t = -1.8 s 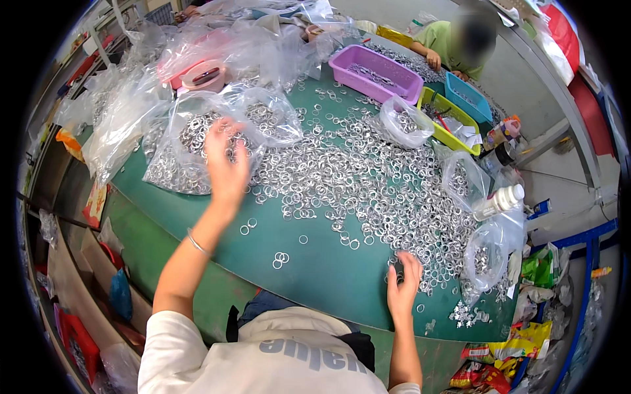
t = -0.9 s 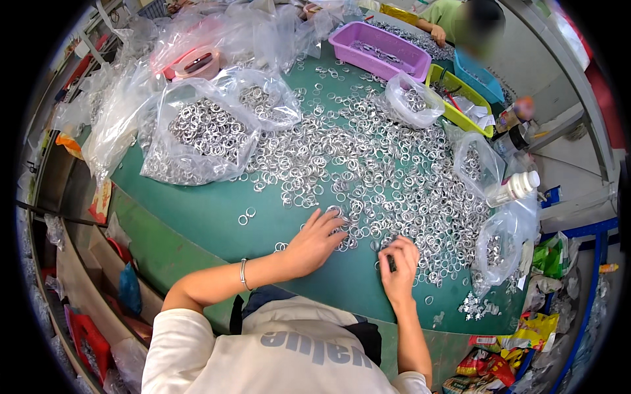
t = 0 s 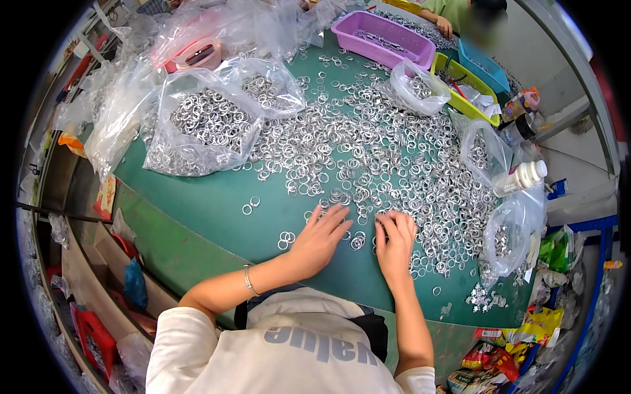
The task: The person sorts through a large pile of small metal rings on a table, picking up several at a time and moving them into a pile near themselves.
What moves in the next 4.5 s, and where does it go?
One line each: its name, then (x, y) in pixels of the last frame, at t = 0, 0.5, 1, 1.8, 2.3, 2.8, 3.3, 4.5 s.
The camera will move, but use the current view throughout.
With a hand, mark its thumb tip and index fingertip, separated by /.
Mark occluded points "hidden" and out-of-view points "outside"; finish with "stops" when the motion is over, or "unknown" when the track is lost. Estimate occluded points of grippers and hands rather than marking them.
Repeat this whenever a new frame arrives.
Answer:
bunch of small silver metal rings: (357, 240) (358, 241) (361, 254) (350, 267) stops
left hand: (328, 242)/(346, 224) (332, 251)/(346, 240) (337, 258)/(345, 247) (334, 274)/(348, 261) (325, 246)/(328, 229) (328, 256)/(333, 248) (332, 269)/(354, 253) (307, 220)/(309, 203)
right hand: (376, 229)/(377, 220) (371, 241)/(374, 231) (378, 261)/(381, 254) (356, 273)/(355, 260) (367, 258)/(362, 244) (375, 231)/(377, 228) (368, 257)/(372, 255) (365, 236)/(363, 228)

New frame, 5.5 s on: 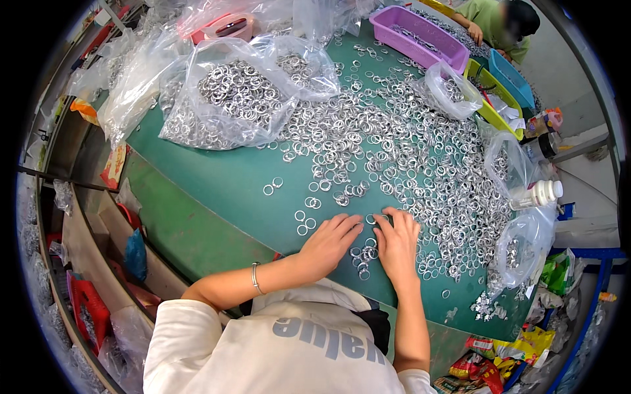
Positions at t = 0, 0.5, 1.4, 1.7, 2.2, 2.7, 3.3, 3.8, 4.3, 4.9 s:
left hand: (337, 249)/(361, 230) (343, 256)/(371, 240) (344, 199)/(355, 185) (344, 208)/(359, 199) (347, 230)/(358, 223) (351, 231)/(352, 220) (354, 230)/(355, 224) (358, 224)/(361, 218) (348, 235)/(370, 218) (322, 297)/(338, 299)
right hand: (381, 230)/(381, 216) (381, 256)/(382, 246) (375, 226)/(376, 212) (378, 234)/(376, 222) (384, 242)/(382, 228) (367, 234)/(365, 219) (369, 240)/(371, 225) (372, 239)/(376, 232) (382, 246)/(380, 232) (369, 258)/(365, 238)

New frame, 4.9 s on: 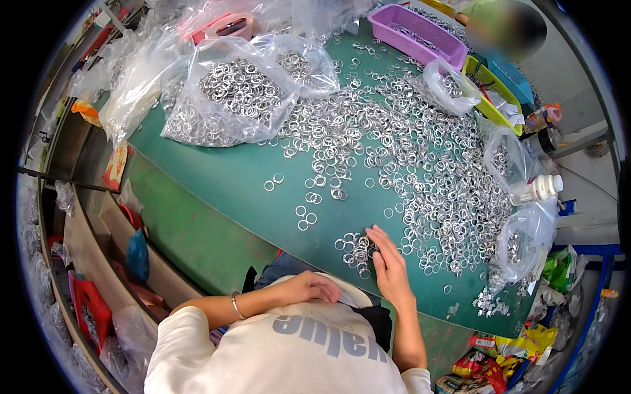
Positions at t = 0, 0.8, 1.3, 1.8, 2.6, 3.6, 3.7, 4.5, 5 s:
bunch of small silver metal rings: (356, 252) (337, 260) (324, 284) (316, 287) (320, 290) (311, 242) (293, 205) hidden hidden
left hand: (324, 293)/(340, 294) (326, 249)/(354, 269) (342, 274)/(347, 286) (335, 276)/(331, 284) (339, 280)/(344, 290) (314, 225)/(325, 223) (290, 184)/(298, 179) (279, 129)/(276, 109) (357, 211)/(369, 195)
right hand: (371, 253)/(367, 233) (328, 288)/(324, 264) (325, 301)/(322, 295) (322, 209)/(320, 192) (382, 260)/(390, 244) (389, 230)/(395, 217) (390, 230)/(394, 218) (422, 221)/(440, 208) (380, 246)/(385, 225)

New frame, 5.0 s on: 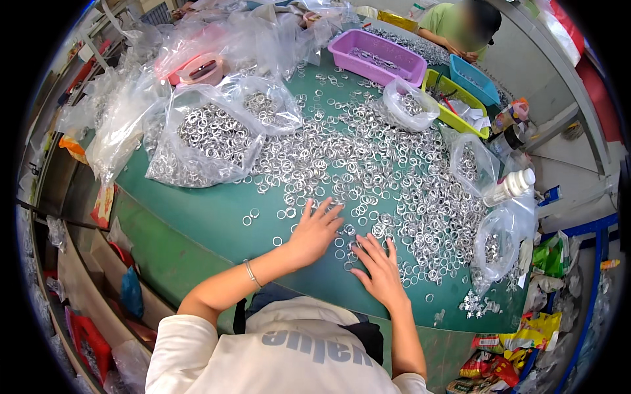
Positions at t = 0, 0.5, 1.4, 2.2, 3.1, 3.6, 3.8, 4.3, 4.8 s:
bunch of small silver metal rings: hidden (349, 263) (344, 276) (338, 280) stops
left hand: (331, 236)/(341, 220) (327, 258)/(340, 246) (342, 294)/(349, 273) (338, 291)/(348, 277) (296, 246)/(300, 224) (310, 261)/(316, 243) (314, 255)/(315, 237) (314, 241)/(320, 225) (320, 239)/(328, 219)
right hand: (357, 266)/(359, 246) (377, 261)/(380, 249) (353, 279)/(356, 270) (369, 253)/(371, 245) (360, 246)/(361, 231) (362, 228)/(362, 218) (377, 231)/(380, 223) (332, 231)/(335, 207) (372, 239)/(372, 229)

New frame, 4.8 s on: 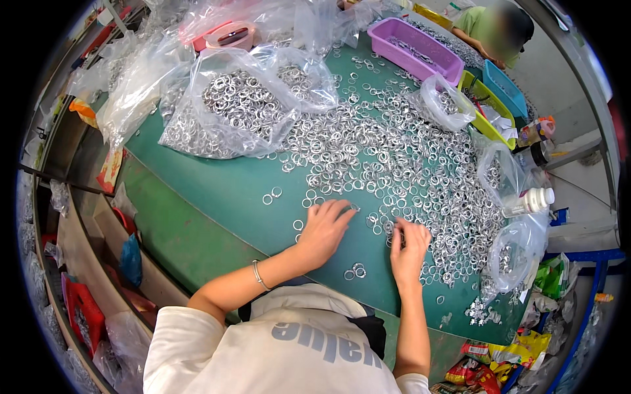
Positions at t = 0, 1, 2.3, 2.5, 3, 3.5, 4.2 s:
left hand: (341, 226)/(353, 206) (347, 272)/(360, 260) (351, 259)/(368, 247) (347, 262)/(364, 250) (355, 191)/(355, 186) (342, 185)/(343, 178) (332, 178)/(339, 172)
right hand: (394, 233)/(395, 223) (375, 225)/(381, 211) (373, 202)/(378, 190) (387, 207)/(394, 198) (388, 197)/(393, 186) (383, 223)/(385, 211) (383, 227)/(386, 215)

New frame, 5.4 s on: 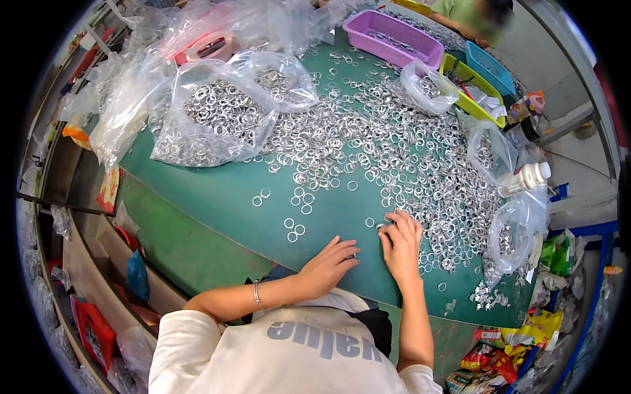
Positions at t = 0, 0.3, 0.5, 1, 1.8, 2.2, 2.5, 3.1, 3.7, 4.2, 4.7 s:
left hand: (347, 271)/(357, 262) (356, 220)/(364, 202) (343, 205)/(357, 185) (350, 214)/(360, 204) (339, 241)/(354, 224) (336, 242)/(350, 225) (326, 256)/(335, 243) (329, 269)/(350, 287) (330, 275)/(345, 288) (337, 302)/(345, 298) (325, 241)/(338, 237)
right hand: (384, 230)/(387, 228) (383, 205)/(390, 187) (368, 233)/(366, 215) (387, 221)/(394, 206) (358, 251)/(359, 230) (358, 248)/(359, 233) (351, 258)/(349, 237) (346, 265)/(343, 251) (341, 271)/(339, 266) (379, 263)/(372, 255) (356, 273)/(354, 263)

